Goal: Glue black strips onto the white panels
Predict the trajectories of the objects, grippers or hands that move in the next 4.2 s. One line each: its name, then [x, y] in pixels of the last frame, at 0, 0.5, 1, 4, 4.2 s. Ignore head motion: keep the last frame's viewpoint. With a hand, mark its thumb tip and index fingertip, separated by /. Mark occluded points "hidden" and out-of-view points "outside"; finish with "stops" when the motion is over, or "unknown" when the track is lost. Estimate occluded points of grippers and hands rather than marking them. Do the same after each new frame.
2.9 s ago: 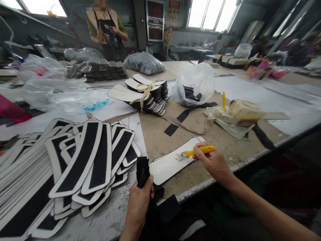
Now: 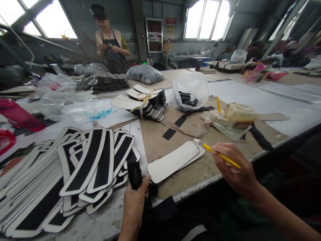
yellow glue brush: [217, 153] [175, 187] [188, 187] hidden [192, 181]
bundle of black strips: [134, 174] [142, 186] [153, 190] hidden [136, 172]
black strip: hidden hidden [169, 185] hidden [181, 184]
left hand: [149, 174]/[145, 177] [158, 193]/[158, 192] [174, 200]/[167, 195] unknown
right hand: [215, 156]/[210, 152] [155, 197]/[162, 194] [170, 174]/[181, 181] unknown

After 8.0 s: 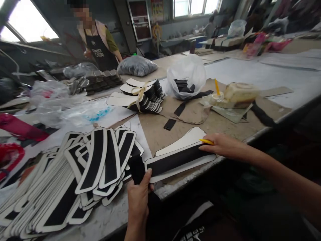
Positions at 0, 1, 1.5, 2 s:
yellow glue brush: [208, 142] [207, 136] [215, 140] [222, 145]
bundle of black strips: [137, 169] [128, 184] [124, 184] [125, 184]
black strip: [181, 159] [174, 162] [173, 162] [176, 161]
left hand: [152, 167]/[147, 174] [150, 177]/[144, 184] [147, 180]/[140, 185] [147, 178]/[141, 189]
right hand: [199, 146]/[206, 149] [197, 145]/[203, 135] [200, 142]/[203, 147] [206, 142]/[203, 144]

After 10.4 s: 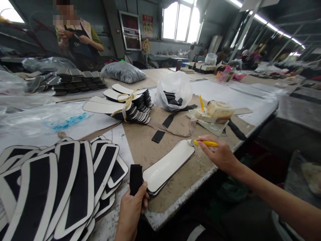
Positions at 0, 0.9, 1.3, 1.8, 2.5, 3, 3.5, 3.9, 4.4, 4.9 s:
yellow glue brush: [204, 143] [178, 177] [203, 150] [183, 171] [167, 194] [178, 188] [203, 168] [220, 154] [160, 167] [151, 169]
bundle of black strips: [136, 179] [137, 180] [136, 180] [136, 180] [131, 210] [145, 207] [135, 212] [128, 215] [137, 180] [133, 180]
black strip: hidden hidden hidden hidden hidden [159, 197] [194, 180] [218, 169] [179, 176] [173, 173]
left hand: [148, 180]/[146, 195] [150, 182]/[147, 195] [149, 182]/[147, 196] [149, 181]/[147, 196] [149, 206]/[155, 219] [161, 208]/[165, 203] [144, 158]/[152, 153] [150, 213]/[146, 213] [149, 182]/[147, 190] [147, 181]/[144, 190]
right hand: [200, 143]/[197, 141] [178, 176]/[173, 174] [199, 150]/[195, 147] [185, 170]/[178, 168] [146, 202]/[154, 201] [160, 194]/[164, 196] unknown

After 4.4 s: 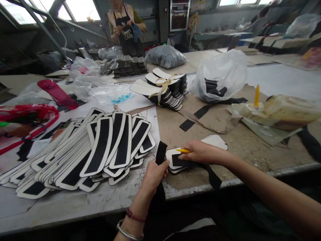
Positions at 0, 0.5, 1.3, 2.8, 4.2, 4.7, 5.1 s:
yellow glue brush: [184, 151] [174, 151] [211, 144] [210, 136] hidden hidden hidden
black strip: [202, 166] [195, 162] [191, 153] [192, 151] hidden hidden hidden
right hand: [181, 158]/[187, 161] [174, 156]/[177, 156] [208, 149]/[211, 150] [208, 143]/[214, 143] unknown

